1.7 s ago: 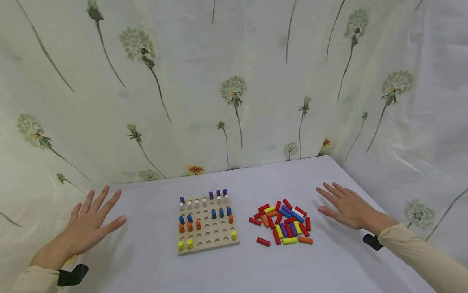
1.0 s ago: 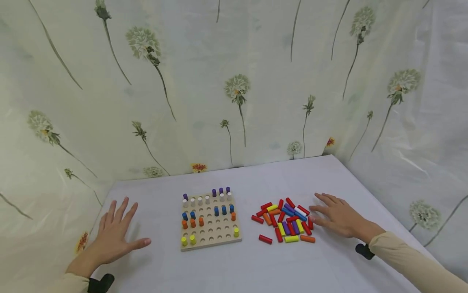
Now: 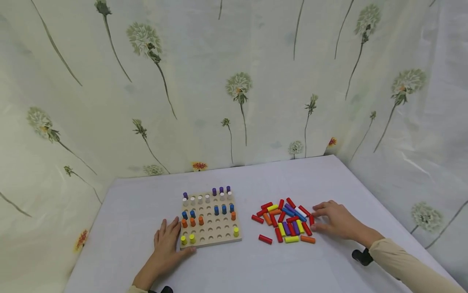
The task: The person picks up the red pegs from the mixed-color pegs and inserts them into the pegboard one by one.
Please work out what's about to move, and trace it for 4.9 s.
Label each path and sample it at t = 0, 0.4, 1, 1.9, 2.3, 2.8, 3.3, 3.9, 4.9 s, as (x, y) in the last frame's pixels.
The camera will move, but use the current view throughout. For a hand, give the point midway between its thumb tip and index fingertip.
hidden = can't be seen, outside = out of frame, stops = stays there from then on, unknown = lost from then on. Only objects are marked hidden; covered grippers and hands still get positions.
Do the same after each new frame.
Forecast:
red peg: (312, 220) (310, 219) (314, 218) (311, 216) (283, 212) (246, 208) (219, 213) (197, 223) (185, 230)
right hand: (316, 220) (315, 217) (317, 218) (316, 208) (291, 203) (254, 204) (228, 208) (207, 217) (194, 223)

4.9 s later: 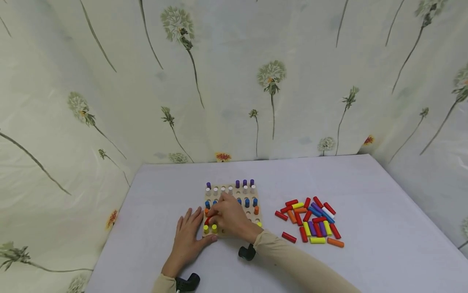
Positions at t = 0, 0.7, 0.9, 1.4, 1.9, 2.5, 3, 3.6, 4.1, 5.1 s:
right hand: (217, 215) (217, 215) (216, 214) (215, 213) (213, 215) (211, 217) (212, 216) (223, 212) (262, 218) (291, 235)

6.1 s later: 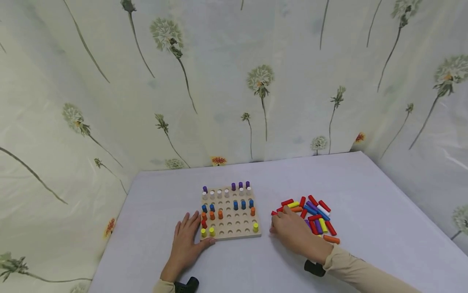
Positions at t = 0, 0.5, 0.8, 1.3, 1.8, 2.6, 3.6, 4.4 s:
red peg: (273, 224) (268, 219) (257, 216) (240, 214) (221, 215) (214, 222) stops
right hand: (280, 228) (272, 212) (262, 208) (248, 206) (230, 208) (221, 215) (217, 217) (226, 212)

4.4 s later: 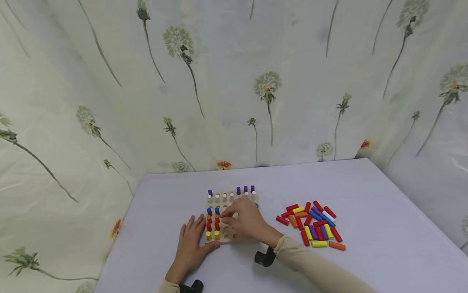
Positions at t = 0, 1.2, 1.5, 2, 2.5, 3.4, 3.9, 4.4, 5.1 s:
red peg: (282, 221) hidden hidden hidden (273, 216) (249, 209) (236, 217) (227, 225) (225, 226)
right hand: (231, 215) (280, 216) (280, 217) (278, 216) (276, 208) (256, 201) (243, 210) (235, 218) (232, 222)

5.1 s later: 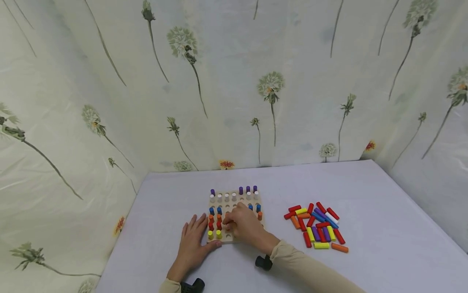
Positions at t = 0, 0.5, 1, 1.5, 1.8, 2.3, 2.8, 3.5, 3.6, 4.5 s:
red peg: (289, 215) (289, 215) (289, 215) (289, 215) (289, 215) (290, 216) (284, 208) (268, 209) (266, 208) (242, 222)
right hand: (234, 221) (233, 222) (243, 215) (283, 209) (291, 216) (290, 217) (288, 209) (274, 201) (271, 201) (251, 215)

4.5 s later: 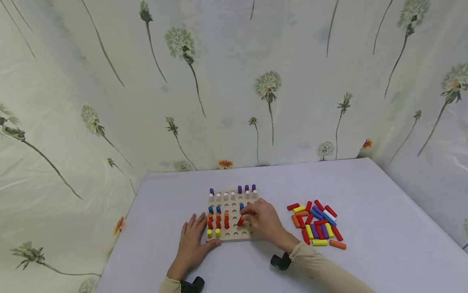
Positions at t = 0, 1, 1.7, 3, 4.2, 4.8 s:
red peg: (293, 207) (293, 207) (293, 207) hidden (289, 207) (284, 197)
right hand: (250, 213) (244, 218) (240, 220) (269, 205) (293, 205) (289, 199)

